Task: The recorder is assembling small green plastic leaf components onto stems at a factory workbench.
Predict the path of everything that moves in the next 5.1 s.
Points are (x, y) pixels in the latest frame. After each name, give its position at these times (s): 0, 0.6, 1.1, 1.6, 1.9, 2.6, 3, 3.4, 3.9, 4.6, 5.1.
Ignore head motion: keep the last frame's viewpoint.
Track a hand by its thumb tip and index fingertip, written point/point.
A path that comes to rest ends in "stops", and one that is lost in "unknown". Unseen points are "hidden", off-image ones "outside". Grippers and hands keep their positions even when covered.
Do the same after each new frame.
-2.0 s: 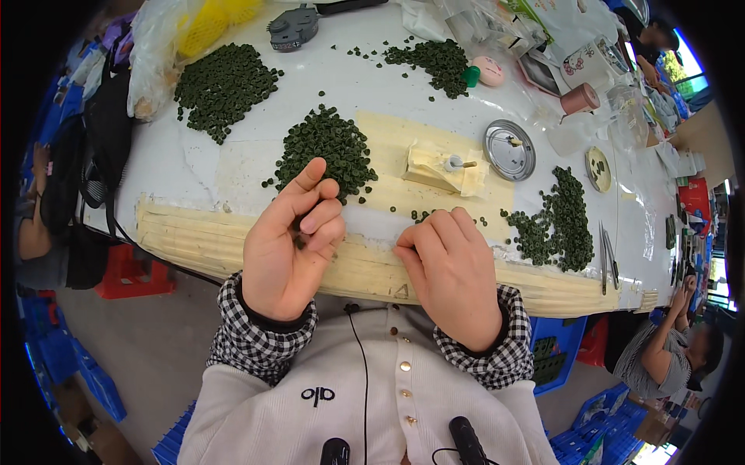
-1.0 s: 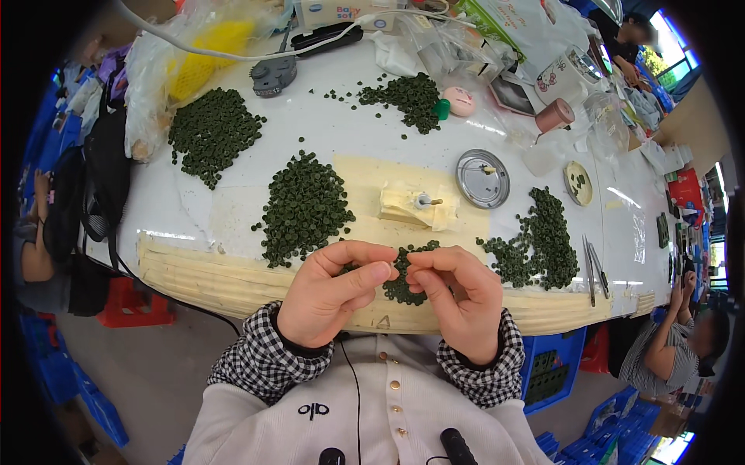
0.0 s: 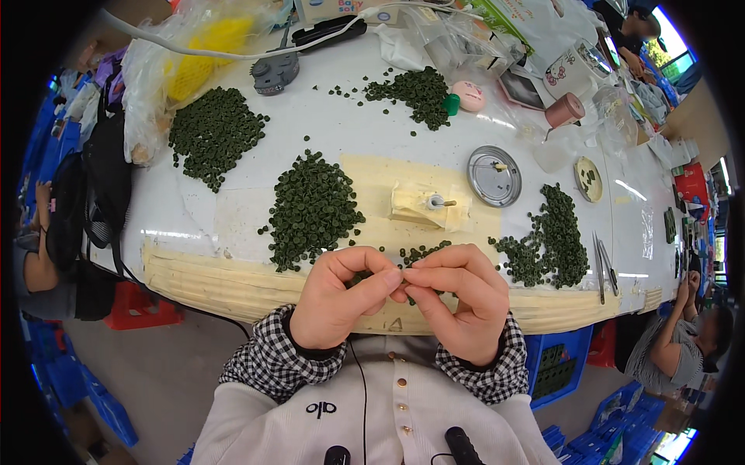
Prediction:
handful of small green plastic parts: (360, 277) (359, 272) (359, 276) (359, 274) (360, 272) (369, 290) (358, 283) (360, 282) (361, 282) (358, 282) (303, 256)
small green plastic cap: hidden (401, 266) (403, 275) (405, 270) (406, 271) (414, 299) (410, 277) (411, 279) (411, 276) (409, 277) hidden
left hand: (390, 274)/(395, 284) (393, 270)/(406, 251) (394, 282)/(395, 264) (393, 273)/(401, 262) (393, 273)/(400, 264) (399, 302)/(406, 301) (398, 283)/(406, 276) (400, 283)/(406, 279) (400, 284)/(406, 278) (399, 283)/(400, 278) (300, 227)/(315, 216)
right hand: (415, 286)/(413, 269) (427, 271)/(436, 266) (421, 275)/(430, 268) (419, 273)/(429, 264) (417, 275)/(424, 267) (414, 306)/(422, 294) (419, 284)/(421, 272) (419, 283)/(421, 273) (419, 281)/(419, 270) (419, 282)/(418, 268) (433, 278)/(437, 269)

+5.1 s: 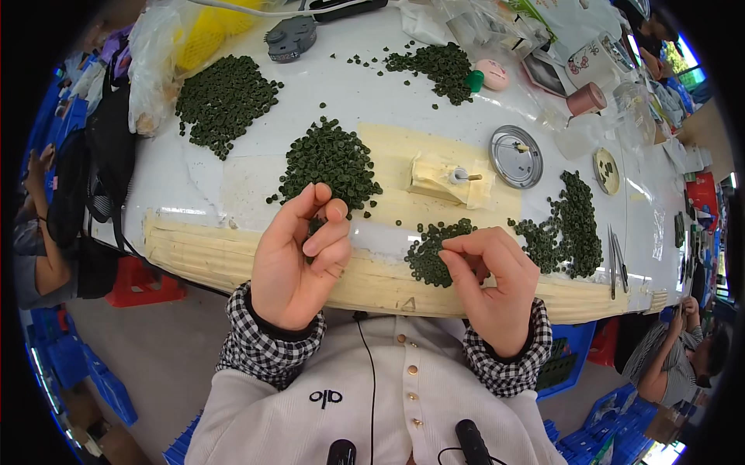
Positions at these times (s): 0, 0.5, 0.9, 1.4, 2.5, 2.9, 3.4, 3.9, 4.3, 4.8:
handful of small green plastic parts: (314, 227) (346, 259) (355, 267) (364, 276) (370, 251) (375, 252) (381, 255) (386, 258) (370, 260) (367, 265)
small green plastic ring: hidden hidden hidden (426, 236) (434, 249) (426, 251) hidden hidden hidden hidden
small green plastic cap: hidden hidden hidden hidden (413, 245) (418, 250) (416, 248) (426, 263) stops
left hand: (313, 196)/(330, 184) (340, 213)/(379, 221) (381, 225)/(415, 229) (387, 230)/(418, 227) (396, 243)/(415, 233) (400, 244)/(419, 245) (399, 237)/(419, 248) (408, 253)/(422, 261) (408, 262)/(417, 261) (412, 264)/(416, 257)
right hand: (451, 257)/(457, 248) (419, 258)/(427, 253) (445, 255)/(450, 248) (443, 254)/(444, 242) (446, 260)/(446, 246) (436, 259)/(442, 248) (429, 258)/(433, 248) (430, 269)/(438, 256) stops

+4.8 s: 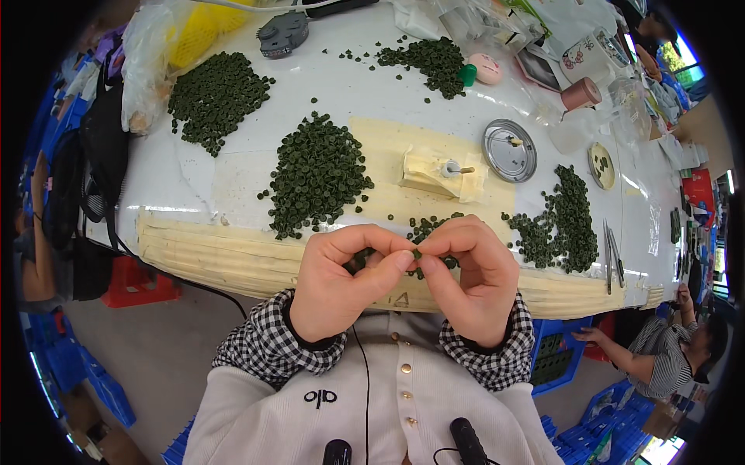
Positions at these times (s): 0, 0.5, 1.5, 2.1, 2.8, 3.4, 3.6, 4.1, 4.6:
handful of small green plastic parts: (359, 260) (360, 262) (321, 236) (344, 255) (364, 265) (367, 257) (368, 256) (370, 252) (353, 255)
small green plastic ring: hidden hidden hidden hidden (433, 238) (428, 243) (426, 245) (422, 250) (441, 243)
left hand: (404, 258)/(408, 251) (405, 261)/(408, 257) (313, 199)/(338, 188) (349, 208)/(382, 199) (372, 225)/(401, 228) (405, 249)/(418, 242) (404, 249)/(417, 243) (403, 249)/(416, 249) (354, 217)/(382, 211)
right hand: (426, 262)/(427, 250) (426, 268)/(425, 250) (422, 250)/(432, 244) (431, 249)/(438, 242) (448, 251)/(447, 238) (441, 255)/(433, 235) (434, 263)/(423, 234) (435, 254)/(432, 241) (446, 251)/(444, 235)

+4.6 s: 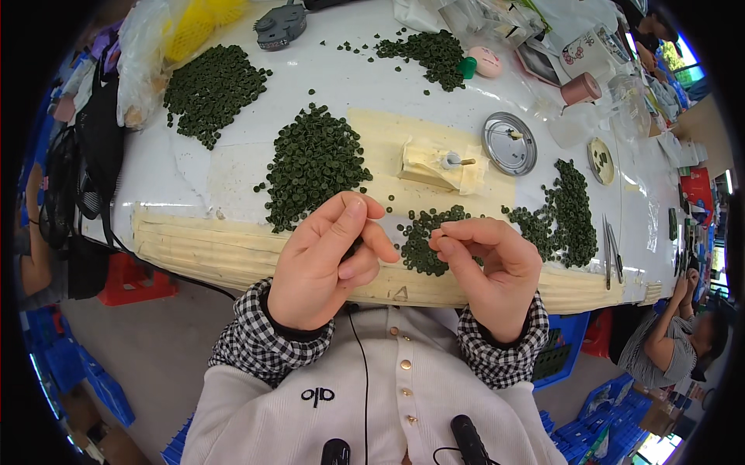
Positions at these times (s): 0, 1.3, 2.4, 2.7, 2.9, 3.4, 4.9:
handful of small green plastic parts: (352, 248) (366, 244) (359, 244) (356, 243) (365, 251) (370, 261) (358, 256)
small green plastic cap: hidden (411, 240) (419, 236) (415, 234) (423, 262) (424, 275) (418, 253)
left hand: (352, 209)/(381, 203) (395, 240)/(413, 228) (411, 251)/(410, 233) (410, 248)/(410, 231) (418, 271)/(424, 240) (413, 276)/(421, 275) (405, 258)/(409, 253)
right hand: (446, 244)/(444, 227) (442, 249)/(442, 232) (431, 244)/(433, 229) (431, 249)/(429, 233) (429, 267)/(428, 251) (422, 288)/(434, 267) (429, 259)/(432, 249)

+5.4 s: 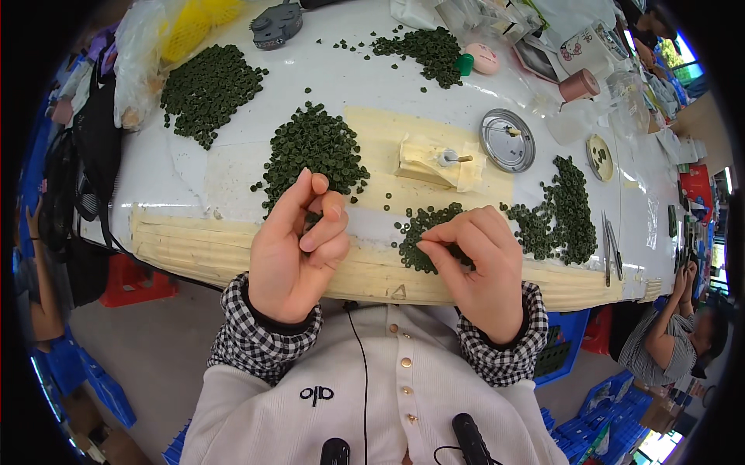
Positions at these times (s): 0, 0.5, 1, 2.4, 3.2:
handful of small green plastic parts: (312, 220) (341, 244) (356, 255) (355, 241) (352, 238)
left hand: (307, 181)/(323, 180) (341, 206)/(371, 196) (364, 215)/(401, 217) (387, 233)/(404, 215) (390, 232)/(404, 211)

